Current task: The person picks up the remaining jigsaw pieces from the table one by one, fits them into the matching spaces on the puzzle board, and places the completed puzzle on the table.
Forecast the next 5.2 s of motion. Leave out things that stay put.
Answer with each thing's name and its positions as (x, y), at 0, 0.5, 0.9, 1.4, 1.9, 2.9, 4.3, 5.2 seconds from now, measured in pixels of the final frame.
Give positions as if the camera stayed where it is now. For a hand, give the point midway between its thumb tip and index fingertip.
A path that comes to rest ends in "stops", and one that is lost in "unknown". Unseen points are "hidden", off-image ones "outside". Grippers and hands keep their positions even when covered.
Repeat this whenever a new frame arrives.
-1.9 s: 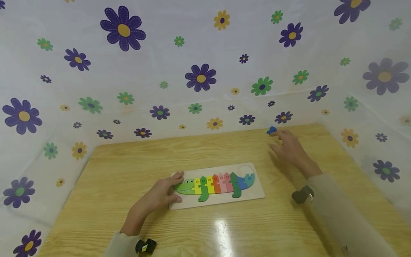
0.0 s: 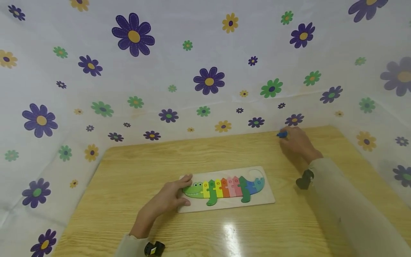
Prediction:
small blue jigsaw piece: (283, 134) (283, 133) (282, 133) (286, 136) (290, 139) (293, 141) (292, 145) (293, 149)
right hand: (280, 135) (277, 133) (276, 134) (282, 138) (284, 140) (288, 144) (289, 148) (291, 153)

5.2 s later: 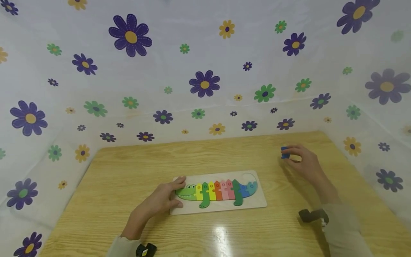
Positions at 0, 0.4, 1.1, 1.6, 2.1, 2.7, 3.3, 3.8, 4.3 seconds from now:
small blue jigsaw piece: (284, 152) (284, 154) (281, 154) (274, 156) (268, 157) (262, 162) (257, 165) (254, 170) (251, 173)
right hand: (282, 156) (282, 157) (278, 158) (272, 160) (267, 162) (262, 166) (258, 170) (256, 174) (253, 177)

